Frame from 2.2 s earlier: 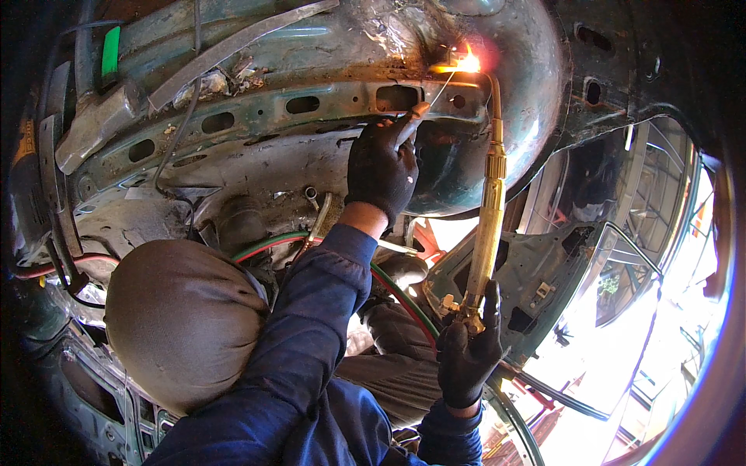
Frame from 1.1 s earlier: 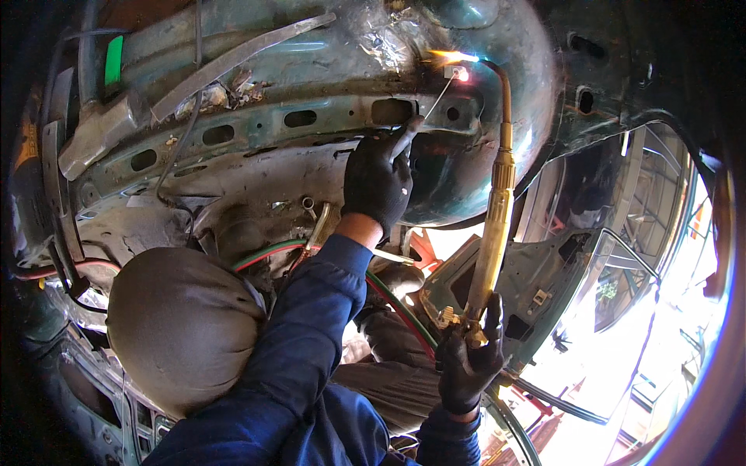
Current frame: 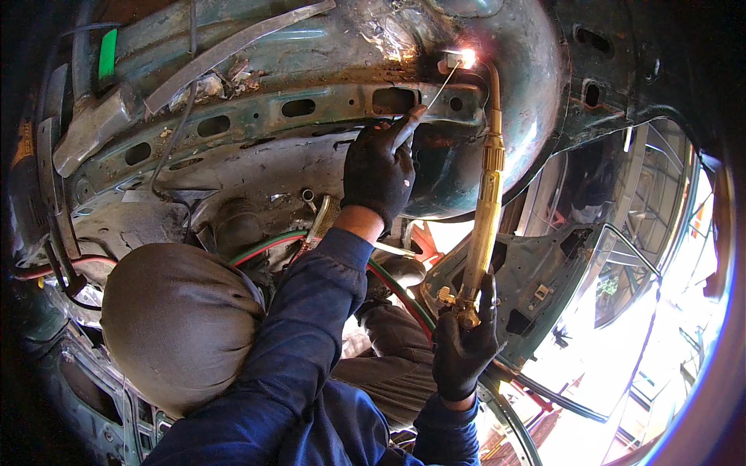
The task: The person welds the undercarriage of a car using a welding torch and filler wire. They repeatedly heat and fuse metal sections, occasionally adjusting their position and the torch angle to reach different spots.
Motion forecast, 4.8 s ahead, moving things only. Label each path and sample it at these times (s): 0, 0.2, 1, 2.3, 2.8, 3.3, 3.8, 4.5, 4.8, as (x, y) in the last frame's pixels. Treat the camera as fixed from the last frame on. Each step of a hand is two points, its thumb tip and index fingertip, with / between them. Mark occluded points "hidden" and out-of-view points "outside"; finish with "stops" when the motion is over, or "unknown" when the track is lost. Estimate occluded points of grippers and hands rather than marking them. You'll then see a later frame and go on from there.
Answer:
brass welding torch: (490, 198) (489, 198) (489, 198) (487, 197) (523, 200) (482, 198) stops
left hand: (403, 147)/(416, 115) (408, 138)/(421, 112) (408, 141)/(416, 118) (404, 147)/(421, 112) (408, 136)/(417, 109) (411, 133)/(416, 108) (404, 138)/(409, 112) (408, 136)/(418, 110) (407, 131)/(413, 109)
right hand: (443, 312)/(487, 275) (443, 312)/(487, 275) (443, 314)/(485, 275) (442, 312)/(483, 274) (481, 339)/(503, 291) (454, 317)/(481, 281) (447, 311)/(475, 277) stops

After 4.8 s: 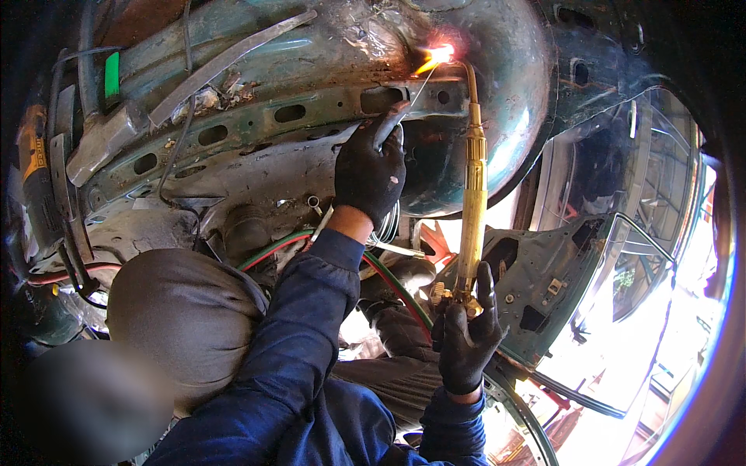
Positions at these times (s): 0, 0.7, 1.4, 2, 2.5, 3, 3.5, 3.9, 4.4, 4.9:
brass welding torch: (476, 189) (569, 183) (660, 182) (684, 291) (641, 205) (585, 165) (582, 158) stops
coil of filler wire: (411, 105) (430, 229) (449, 276) (486, 323) (474, 284) (440, 241) (443, 242) stops
left hand: (398, 129)/(403, 107) (430, 145)/(433, 119) (483, 177)/(492, 161) (520, 203)/(531, 207) (472, 152)/(477, 153) (449, 122)/(452, 126) (454, 123)/(451, 128) (452, 132)/(449, 132) stops
right hand: (447, 308)/(476, 268) (557, 365)/(568, 300) (655, 358)/(679, 306) (623, 455)/(654, 404) (636, 374)/(656, 307) (610, 310)/(634, 240) (613, 296)/(633, 231) (610, 296)/(632, 228) (618, 289)/(627, 229) (612, 294)/(628, 229)

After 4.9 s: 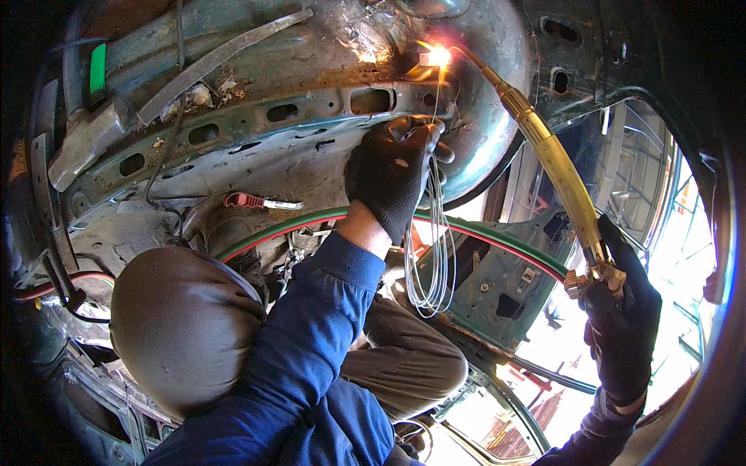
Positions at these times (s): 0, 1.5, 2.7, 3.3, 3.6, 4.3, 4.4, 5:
brass welding torch: (557, 163) (575, 181) (528, 328) (527, 343) (524, 340) (524, 345) (523, 345) (535, 346)
coil of filler wire: (431, 239) (435, 240) (473, 411) (466, 408) (463, 403) (466, 408) (466, 409) (527, 320)
left hand: (442, 131)/(436, 134) (440, 133)/(436, 137) (472, 425)/(495, 400) (463, 427)/(479, 400) (458, 417)/(469, 400) (464, 419)/(480, 400) (465, 420)/(481, 400) (514, 366)/(532, 316)
right hand: (588, 279)/(600, 223) (614, 316)/(600, 268) (485, 417)/(497, 371) (487, 421)/(495, 382) (480, 417)/(494, 381) (504, 425)/(495, 374) (501, 427)/(496, 372) (487, 412)/(515, 397)

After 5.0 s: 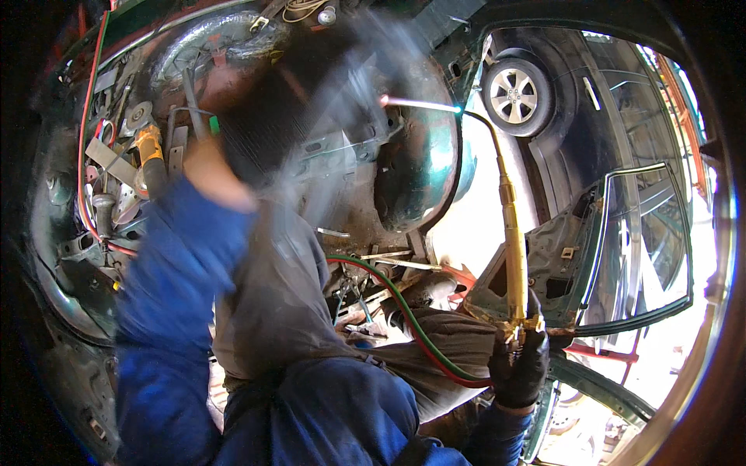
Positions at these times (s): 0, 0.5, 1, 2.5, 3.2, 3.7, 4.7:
brass welding torch: (512, 227) (536, 157) (551, 128) (434, 114) stops
coil of filler wire: (344, 111) (255, 146) (274, 182) (340, 137) stops
left hand: (395, 161)/(406, 144) (253, 117)/(266, 100) (278, 169)/(266, 140) (350, 138)/(349, 124) stops
right hand: (510, 330)/(532, 298) (538, 285)/(549, 266) (554, 283)/(555, 261) (481, 168)/(479, 126) (480, 171)/(476, 127) (481, 175)/(479, 132) (474, 171)/(478, 128)

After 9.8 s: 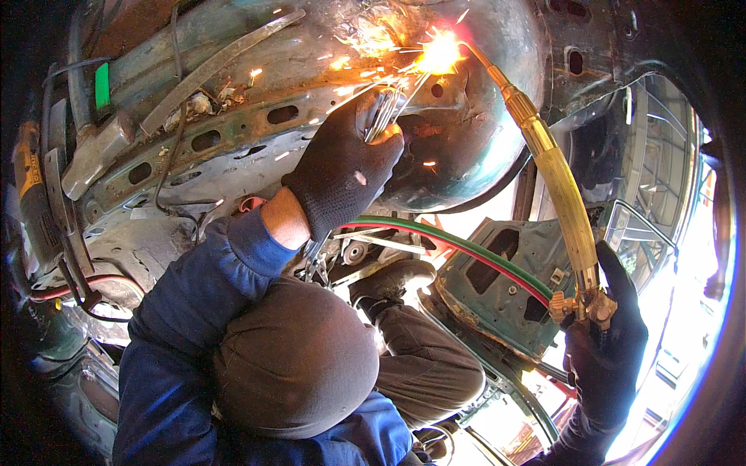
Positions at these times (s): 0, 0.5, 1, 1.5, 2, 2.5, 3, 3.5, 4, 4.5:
brass welding torch: (555, 174) (555, 175) (554, 174) (555, 175) (554, 175) (554, 176) (554, 175) (553, 177) (551, 179) (449, 218)
coil of filler wire: (381, 118) (382, 117) (381, 116) (384, 116) (384, 116) (385, 116) (385, 116) (386, 117) (381, 118) (234, 176)
left hand: (397, 140)/(397, 105) (400, 135)/(391, 110) (398, 132)/(397, 101) (400, 133)/(398, 102) (401, 131)/(400, 103) (402, 133)/(397, 104) (400, 132)/(399, 102) (398, 139)/(399, 113) (393, 137)/(389, 114) (266, 181)/(267, 164)
right hand: (574, 326)/(600, 247) (572, 324)/(600, 248) (572, 320)/(601, 247) (571, 321)/(602, 247) (572, 323)/(601, 247) (577, 334)/(598, 252) (571, 325)/(600, 252) (575, 328)/(598, 251) (572, 330)/(593, 255) (450, 365)/(481, 316)

